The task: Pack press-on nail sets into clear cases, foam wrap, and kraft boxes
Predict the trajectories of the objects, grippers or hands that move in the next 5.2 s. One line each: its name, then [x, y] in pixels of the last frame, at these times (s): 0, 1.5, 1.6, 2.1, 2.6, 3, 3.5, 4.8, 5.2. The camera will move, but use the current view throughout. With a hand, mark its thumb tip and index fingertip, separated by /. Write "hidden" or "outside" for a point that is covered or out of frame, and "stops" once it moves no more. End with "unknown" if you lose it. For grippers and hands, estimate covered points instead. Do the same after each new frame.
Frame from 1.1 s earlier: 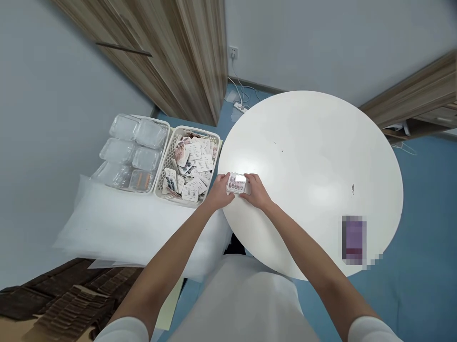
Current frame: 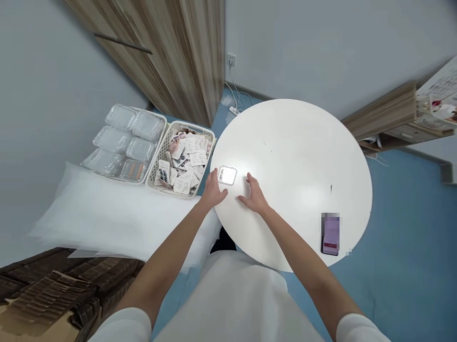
white foam wrap sheet: hidden [173, 230] [173, 230] [169, 227] [168, 228] [218, 201] [290, 215] [279, 214] [283, 213]
left hand: [226, 189]/[217, 168] [180, 248]/[173, 233] [179, 247]/[174, 232] [177, 247]/[173, 234] [175, 242]/[165, 231] [214, 231]/[198, 220] [274, 231]/[271, 210] [262, 237]/[267, 226] [225, 191]/[219, 178]
right hand: [240, 197]/[249, 174] [181, 243]/[172, 232] [179, 240]/[172, 229] [167, 233]/[169, 220] [176, 237]/[170, 227] [251, 240]/[249, 223] [320, 249]/[316, 241] [292, 249]/[290, 238] [261, 218]/[258, 209]

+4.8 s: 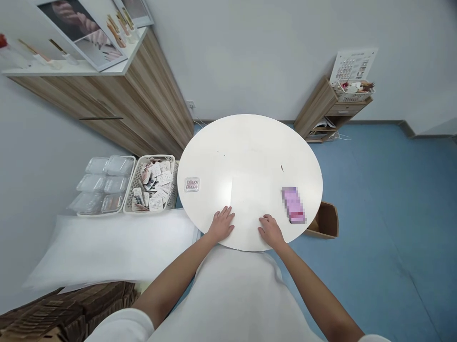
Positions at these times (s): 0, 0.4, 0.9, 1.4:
small clear case of press-on nails: [191, 184] [191, 184] [194, 186] [236, 196]
left hand: [232, 226]/[235, 216] [191, 197]/[184, 189] [187, 192]/[187, 187] [228, 207]/[229, 198]
right hand: [262, 228]/[259, 220] [224, 208]/[222, 203] [200, 194]/[200, 184] [247, 206]/[243, 195]

